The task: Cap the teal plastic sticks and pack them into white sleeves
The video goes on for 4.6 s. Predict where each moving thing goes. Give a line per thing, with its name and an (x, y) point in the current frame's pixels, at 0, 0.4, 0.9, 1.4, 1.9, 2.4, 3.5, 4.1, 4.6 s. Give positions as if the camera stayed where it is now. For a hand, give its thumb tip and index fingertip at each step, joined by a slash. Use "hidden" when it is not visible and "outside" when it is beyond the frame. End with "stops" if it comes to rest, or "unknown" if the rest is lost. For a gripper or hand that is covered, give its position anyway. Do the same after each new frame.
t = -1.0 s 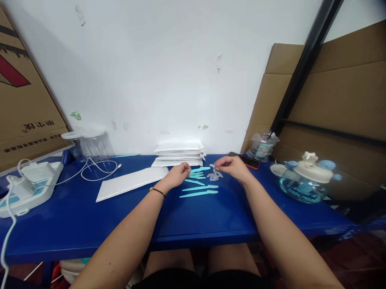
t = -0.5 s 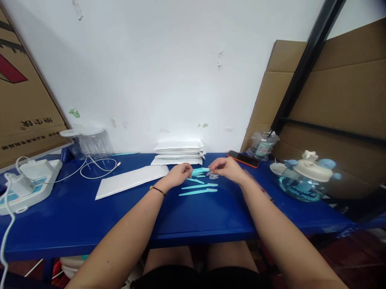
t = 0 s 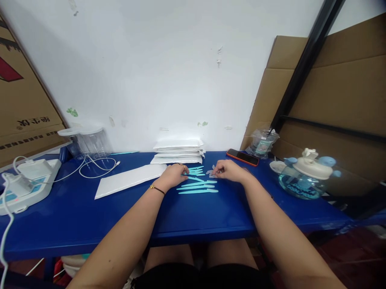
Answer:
left hand: (188, 178)/(189, 175) (187, 177)/(186, 178) (189, 175)/(189, 174) (190, 176)/(190, 175) (190, 175)/(189, 173) (185, 173)/(184, 173) (191, 169)/(188, 170) (192, 173)/(191, 173) (187, 175)/(187, 174)
right hand: (214, 178)/(212, 176) (216, 179)/(213, 178) (214, 173)/(213, 171) (211, 174)/(209, 172) (217, 170)/(215, 171) (216, 172)/(215, 172) (214, 163)/(214, 162) (210, 170)/(209, 167) (214, 173)/(212, 174)

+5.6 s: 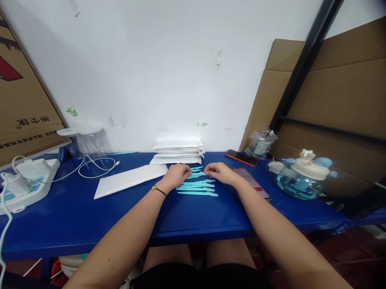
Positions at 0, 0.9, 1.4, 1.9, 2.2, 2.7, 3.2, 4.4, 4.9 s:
right hand: (208, 172)/(206, 174) (212, 171)/(208, 171) (214, 165)/(209, 166) (215, 165)/(213, 164) (211, 169)/(209, 168) (214, 167)/(212, 166) (214, 166)/(211, 166) (215, 164)/(212, 164) (211, 167)/(208, 167)

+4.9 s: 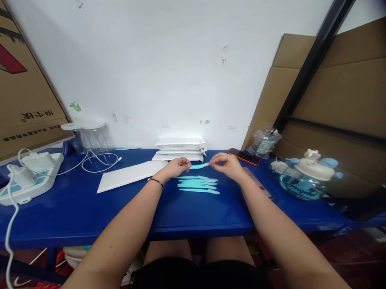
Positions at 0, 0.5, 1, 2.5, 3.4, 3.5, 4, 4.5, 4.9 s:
teal plastic stick: (200, 166) (203, 178) hidden hidden hidden hidden hidden hidden hidden
teal plastic stick: hidden hidden (194, 169) (194, 169) (197, 167) (197, 166) (199, 167) (200, 168) (200, 174)
left hand: (192, 167)/(190, 168) (195, 176)/(194, 177) (186, 170)/(185, 170) (188, 169)/(187, 165) (188, 169)/(189, 170) (188, 169)/(190, 169) (190, 168)/(191, 169) (192, 169)/(193, 170) (194, 172)/(192, 164)
right hand: (213, 165)/(210, 165) (221, 164)/(220, 164) (215, 166)/(214, 167) (219, 166)/(212, 164) (214, 163)/(217, 161) (213, 164)/(215, 163) (211, 165)/(212, 164) (208, 168)/(210, 166) (206, 173)/(207, 172)

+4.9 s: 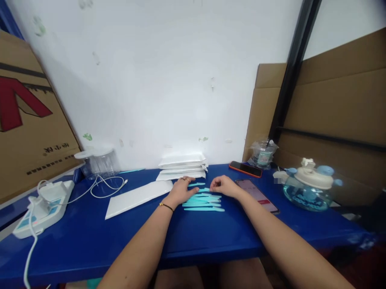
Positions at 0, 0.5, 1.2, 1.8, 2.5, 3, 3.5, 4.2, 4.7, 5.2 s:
white padded sleeve: (139, 197) (139, 197) (139, 197) (139, 197) (141, 197) (174, 185) (195, 208) (194, 192) (186, 224) (206, 156)
bunch of teal plastic sticks: (203, 201) (203, 199) (204, 184) (200, 204) (239, 198) (261, 147) (212, 159) hidden hidden hidden
left hand: (198, 189)/(196, 180) (202, 206)/(202, 194) (212, 192)/(208, 192) (216, 212)/(210, 208) (158, 204)/(150, 180) (174, 189)/(184, 176) (188, 203)/(209, 188) (188, 198)/(192, 182) (193, 206)/(206, 194) (181, 160)/(184, 159)
right hand: (210, 189)/(210, 188) (206, 208)/(199, 196) (209, 194)/(204, 185) (204, 206)/(193, 182) (227, 188)/(227, 187) (259, 128)/(245, 141) (196, 154)/(193, 156) (198, 154)/(195, 143) (219, 193)/(207, 181) (229, 150)/(227, 152)

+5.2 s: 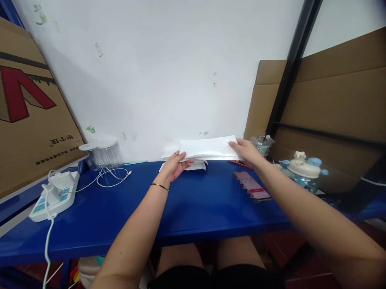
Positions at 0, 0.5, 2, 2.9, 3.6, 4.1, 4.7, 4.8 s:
white padded sleeve: (208, 149) (185, 147) (185, 151) stops
white padded sleeve: hidden hidden (198, 157) (200, 169) (196, 159) (169, 176) (143, 174) (139, 181)
bunch of teal plastic sticks: hidden hidden hidden hidden hidden (218, 183) (205, 188) (209, 186)
left hand: (185, 152)/(187, 151) (170, 155)/(163, 148) (198, 178)/(201, 154) (188, 172)/(196, 159) (199, 164)/(201, 152) (159, 186)/(169, 167) (128, 188)/(145, 164) (122, 195)/(141, 169)
right hand: (229, 143)/(227, 145) (207, 141)/(205, 142) (212, 146)/(201, 148) (219, 166)/(213, 167) (215, 167)/(214, 172) (219, 168)/(221, 178) (210, 174)/(213, 180) (209, 176)/(212, 181)

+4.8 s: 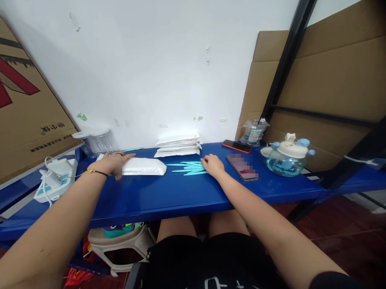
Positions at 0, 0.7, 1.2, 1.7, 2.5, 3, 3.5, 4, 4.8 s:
white padded sleeve: (133, 165) (129, 173) stops
left hand: (116, 178)/(134, 154) (185, 156)/(184, 160) (180, 164)/(178, 164) (181, 161)/(178, 159) (180, 160)/(177, 160) (190, 164)/(187, 166) (182, 161)/(180, 161) (189, 164)/(188, 163) (179, 160)/(178, 159)
right hand: (201, 159)/(203, 164) (201, 155)/(203, 158) (201, 157)/(202, 159) (206, 155)/(209, 157) (207, 158)/(209, 159) (205, 165)/(207, 166) (209, 164)/(210, 164) (206, 163)/(208, 164) (207, 158)/(208, 159)

